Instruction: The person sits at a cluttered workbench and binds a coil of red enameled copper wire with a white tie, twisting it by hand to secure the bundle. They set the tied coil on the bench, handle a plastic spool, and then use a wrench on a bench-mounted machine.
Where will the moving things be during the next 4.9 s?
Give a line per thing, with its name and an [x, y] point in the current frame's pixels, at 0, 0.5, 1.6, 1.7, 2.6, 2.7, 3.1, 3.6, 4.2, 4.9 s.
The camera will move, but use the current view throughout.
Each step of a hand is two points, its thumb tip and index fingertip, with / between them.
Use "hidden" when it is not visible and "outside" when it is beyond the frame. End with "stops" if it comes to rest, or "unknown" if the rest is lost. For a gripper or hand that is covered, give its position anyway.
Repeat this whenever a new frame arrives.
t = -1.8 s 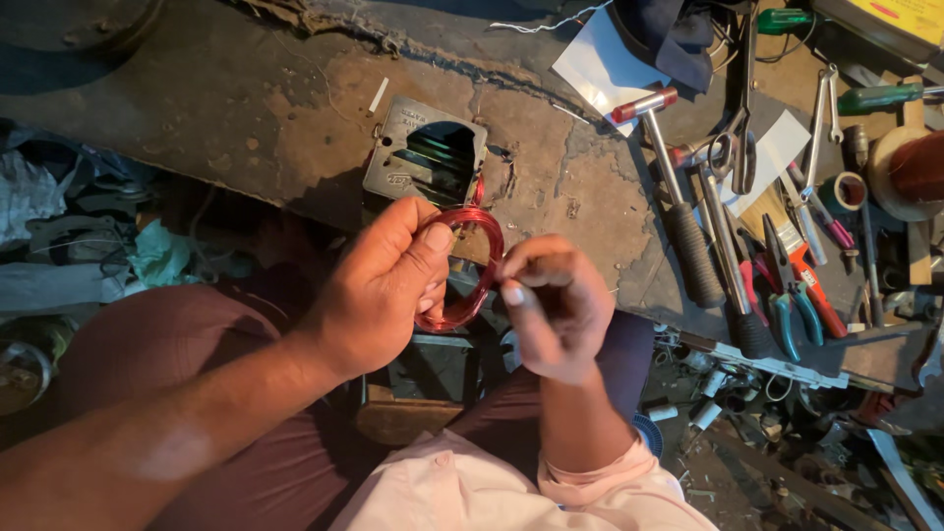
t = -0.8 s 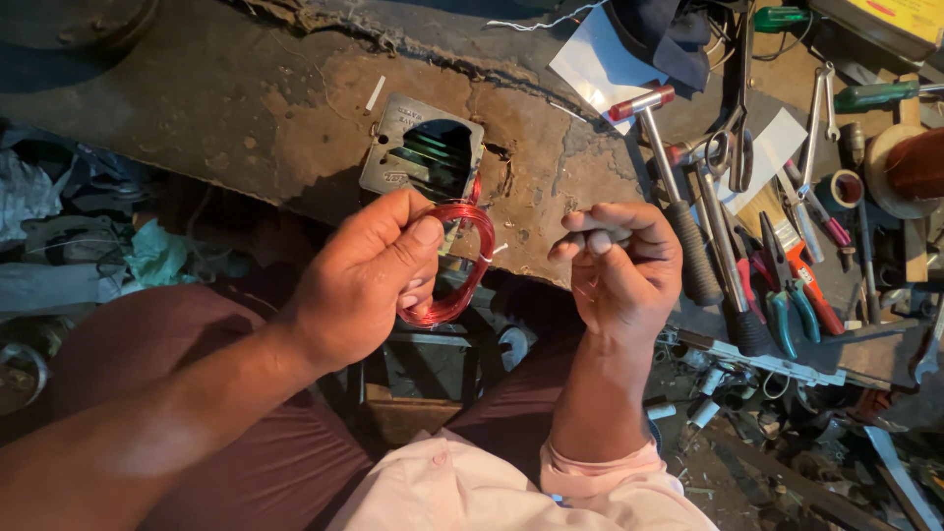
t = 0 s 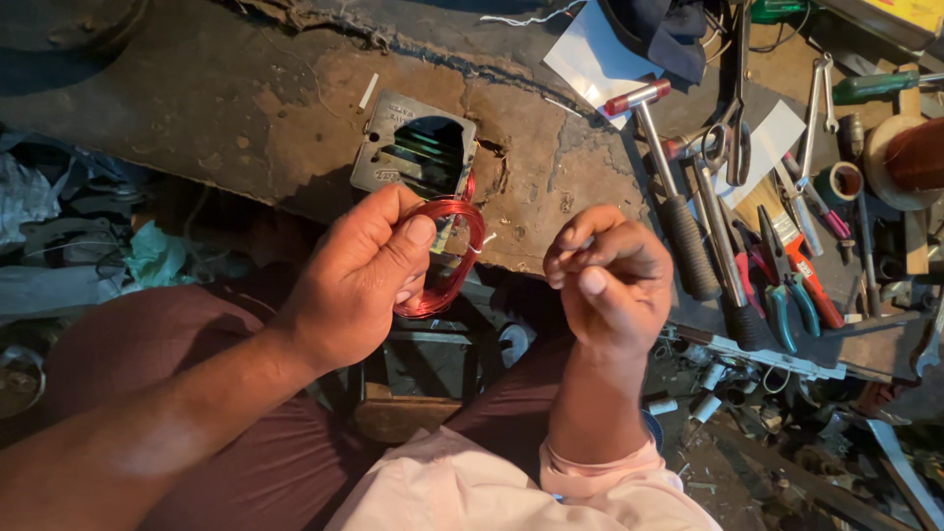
red copper wire coil with white tie: [438, 258] [443, 253] [479, 237] [485, 255] [501, 245] [512, 244] [549, 218] [568, 192] [546, 220] [544, 221]
left hand: [423, 225]/[440, 241] [423, 227]/[433, 241] [464, 248]/[467, 246] [475, 254]/[478, 242] [483, 249]/[485, 235] [499, 246]/[503, 234] [536, 216]/[539, 205] [578, 243]/[596, 219] [543, 205]/[546, 192] [540, 202]/[546, 192]
right hand: [595, 279]/[596, 268] [616, 254]/[613, 254] [504, 241]/[501, 228] [512, 241]/[502, 233] [534, 237]/[539, 237] [549, 233]/[553, 231] [579, 197]/[581, 199] [579, 200]/[576, 192] [572, 202]/[567, 191] [569, 210]/[563, 200]

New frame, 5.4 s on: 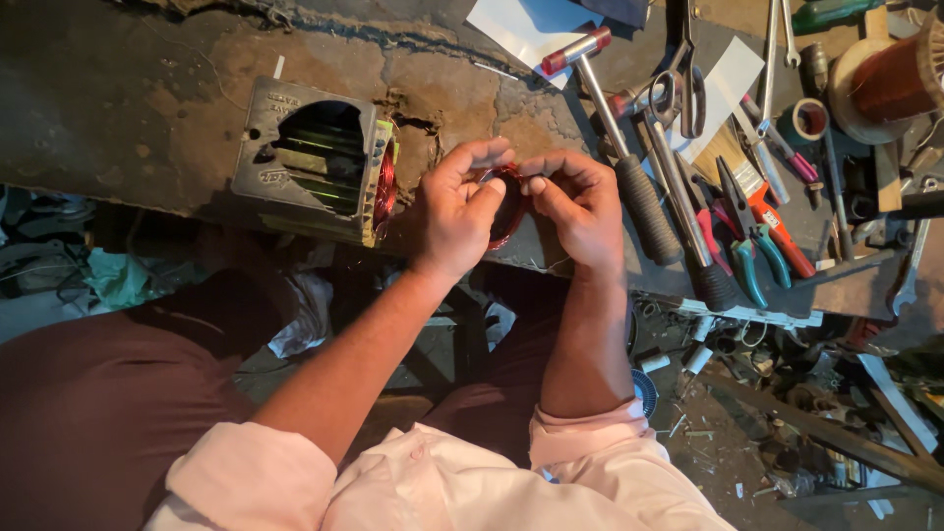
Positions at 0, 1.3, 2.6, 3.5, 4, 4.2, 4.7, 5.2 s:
red copper wire coil with white tie: [500, 207] [505, 210] [501, 209] [522, 220] [547, 233] [521, 231] [531, 241] [593, 292]
left hand: [499, 178]/[503, 141] [508, 189]/[499, 171] [498, 179]/[493, 155] [534, 170]/[517, 183] [523, 226]/[492, 225] [457, 291]/[434, 264] [423, 283]/[421, 247] [516, 244]/[514, 222]
right hand: [533, 183]/[525, 171] [524, 176]/[528, 182] [534, 179]/[534, 178] [527, 200]/[533, 201] [560, 244]/[561, 233] [490, 275]/[497, 251] [554, 239]/[554, 229] [631, 232]/[594, 215]

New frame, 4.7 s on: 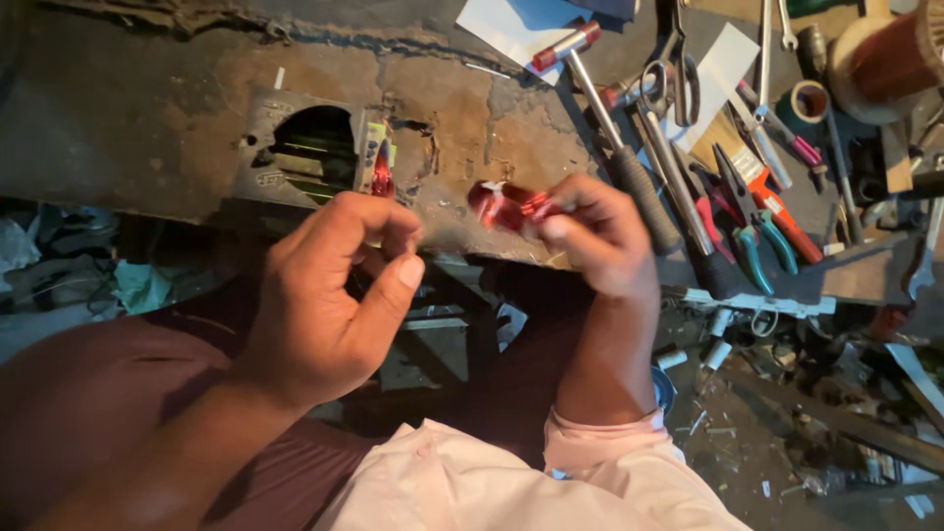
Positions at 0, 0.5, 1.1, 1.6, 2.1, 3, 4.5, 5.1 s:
red copper wire coil with white tie: [509, 207] [561, 244] [600, 259] [601, 267] [582, 259] [557, 270] [539, 228] [548, 223]
left hand: [414, 258]/[411, 224] [508, 224]/[506, 204] [543, 272]/[538, 229] [527, 287]/[552, 226] [511, 243]/[518, 220] [512, 261]/[523, 256] [495, 262]/[502, 243] [512, 272]/[511, 246]
right hand: [549, 221]/[549, 213] [623, 210]/[588, 196] [575, 245]/[572, 224] [571, 246]/[572, 230] [571, 238]/[559, 222] [548, 232]/[541, 218] [581, 218]/[579, 199] [532, 246]/[524, 229]

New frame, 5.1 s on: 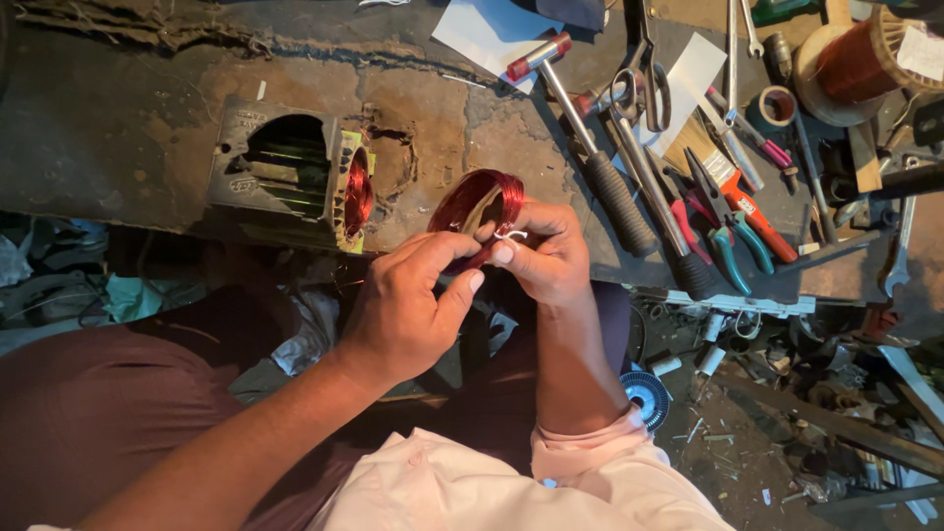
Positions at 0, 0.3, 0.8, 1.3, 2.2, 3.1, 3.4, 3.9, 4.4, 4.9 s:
red copper wire coil with white tie: [476, 218] [482, 220] [480, 224] [499, 206] [521, 175] [514, 182] [507, 185] [502, 189] [495, 196] [492, 198]
left hand: [475, 274]/[473, 248] [469, 275]/[464, 258] [472, 283]/[467, 266] [453, 301]/[455, 271] [403, 315]/[406, 315] [411, 315]/[416, 309] [415, 315]/[421, 308] [409, 316]/[413, 315] [406, 318]/[412, 316] [400, 322]/[410, 320]
right hand: [499, 249]/[491, 233] [504, 258]/[493, 241] [488, 265]/[487, 241] [509, 238]/[506, 212] [520, 196]/[525, 180] [518, 202]/[521, 183] [512, 208]/[514, 188] [505, 212]/[508, 191] [499, 219]/[502, 196] [496, 221]/[495, 200]

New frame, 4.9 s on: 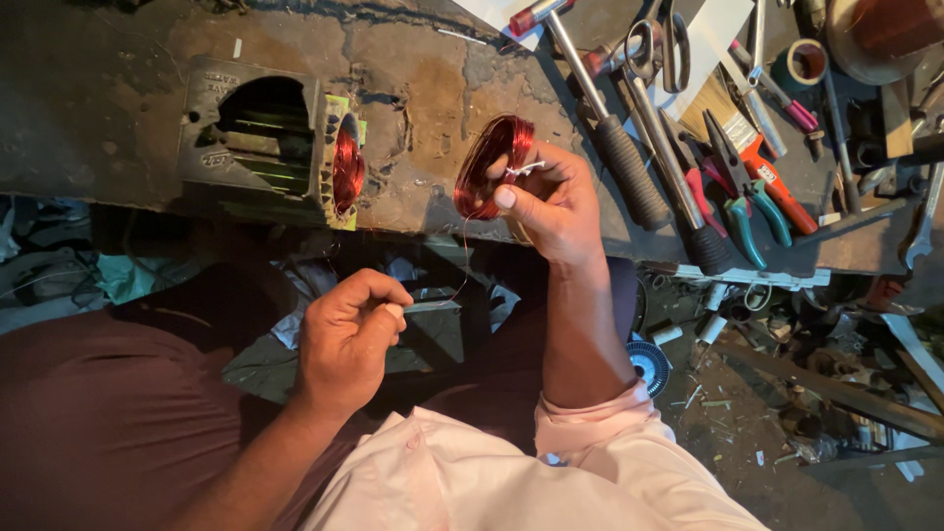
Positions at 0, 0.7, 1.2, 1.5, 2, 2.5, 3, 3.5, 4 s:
left hand: [393, 309]/[404, 307] [407, 314]/[411, 304] [413, 313]/[415, 303] [415, 313]/[416, 306] [401, 321]/[407, 310] [407, 320]/[407, 309] [413, 315]/[412, 312] [404, 324]/[413, 313] [405, 322]/[413, 313]
right hand: [499, 195]/[498, 171] [506, 202]/[504, 178] [506, 206]/[502, 181] stops

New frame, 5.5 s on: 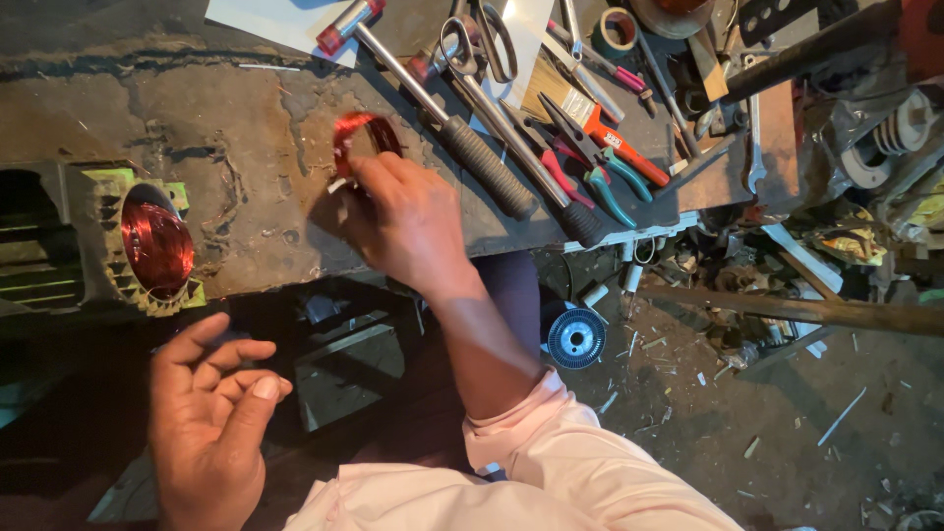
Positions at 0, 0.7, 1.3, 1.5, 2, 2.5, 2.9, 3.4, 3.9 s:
red copper wire coil with white tie: [366, 148] [328, 157] stops
tan plastic spool of copper wire: [674, 13] outside outside [279, 177] outside [54, 489] [89, 480] [150, 453] [255, 511]
left hand: [266, 384]/[220, 324] [112, 499]/[113, 459] [115, 530]/[118, 484] outside/[97, 483] outside/[86, 454] outside/[13, 440] outside/[45, 442] [79, 521]/[115, 428] outside/[212, 433]
right hand: [343, 206]/[347, 169] outside [491, 9]/[462, 25] [444, 231]/[407, 207] [228, 483]/[249, 472] [214, 463]/[199, 429] [251, 425]/[249, 402] [287, 325]/[302, 323] [350, 427]/[335, 421]

